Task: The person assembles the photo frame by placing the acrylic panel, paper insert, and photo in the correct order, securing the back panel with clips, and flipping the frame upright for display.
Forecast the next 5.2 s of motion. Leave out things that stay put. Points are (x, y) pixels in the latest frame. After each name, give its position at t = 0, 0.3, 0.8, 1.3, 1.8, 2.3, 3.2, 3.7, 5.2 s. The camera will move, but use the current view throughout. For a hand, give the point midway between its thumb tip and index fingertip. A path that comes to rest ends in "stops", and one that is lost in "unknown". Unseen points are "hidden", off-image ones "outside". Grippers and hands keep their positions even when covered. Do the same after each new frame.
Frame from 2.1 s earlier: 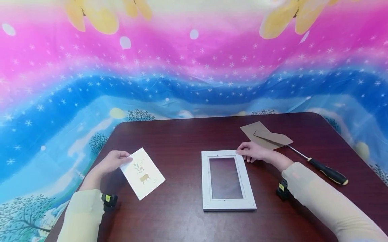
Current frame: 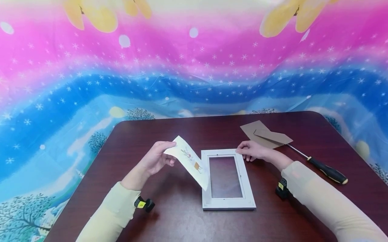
white photo card with deer print: (189, 161) (197, 160) (199, 172) (214, 174) (223, 175) (225, 179) stops
left hand: (179, 147) (184, 149) (187, 152) (203, 154) (215, 154) (224, 160) (225, 161) (221, 157) (218, 174)

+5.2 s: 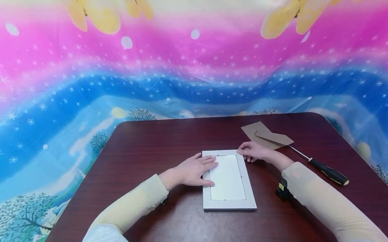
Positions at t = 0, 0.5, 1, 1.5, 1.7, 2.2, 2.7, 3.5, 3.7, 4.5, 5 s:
right hand: (240, 152) (240, 152) (240, 152) (240, 152) (240, 152) (239, 152) (240, 151) (257, 136) (263, 132) stops

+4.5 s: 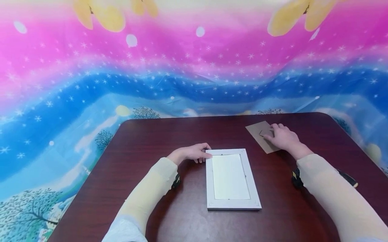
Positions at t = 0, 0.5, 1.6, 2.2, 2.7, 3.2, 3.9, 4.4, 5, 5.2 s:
brown cardboard back panel with stand: (269, 136) (268, 137) (268, 128) (264, 133) (256, 141) (254, 144) (239, 161) (233, 172) (230, 176) (230, 176)
right hand: (270, 131) (270, 134) (272, 127) (266, 132) (260, 140) (257, 144) (243, 161) (234, 169) (230, 173) (231, 174)

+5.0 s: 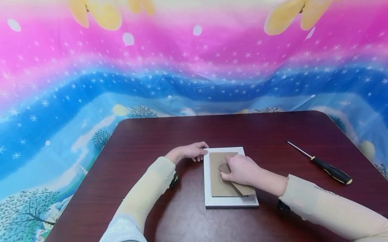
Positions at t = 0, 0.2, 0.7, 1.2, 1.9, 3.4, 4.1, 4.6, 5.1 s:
right hand: (228, 172) (228, 172) (229, 173) (228, 172) (227, 170) (242, 158) (309, 152) (323, 164) unknown

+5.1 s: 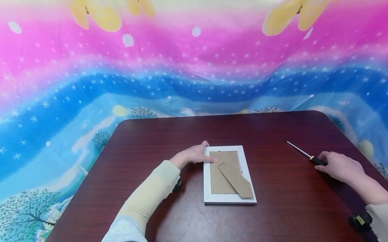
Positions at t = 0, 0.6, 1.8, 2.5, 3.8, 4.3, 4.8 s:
black and yellow screwdriver: (319, 162) (318, 160) (283, 184) (284, 188) (282, 187) stops

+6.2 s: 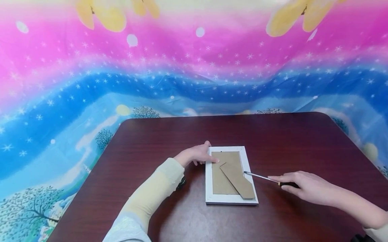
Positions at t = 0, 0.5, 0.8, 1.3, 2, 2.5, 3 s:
black and yellow screwdriver: (285, 184) (277, 180) (278, 178) (277, 164) (259, 158) (252, 159) (251, 159)
right hand: (277, 184) (271, 183) (271, 179) (271, 164) (253, 156) (245, 158) (244, 160)

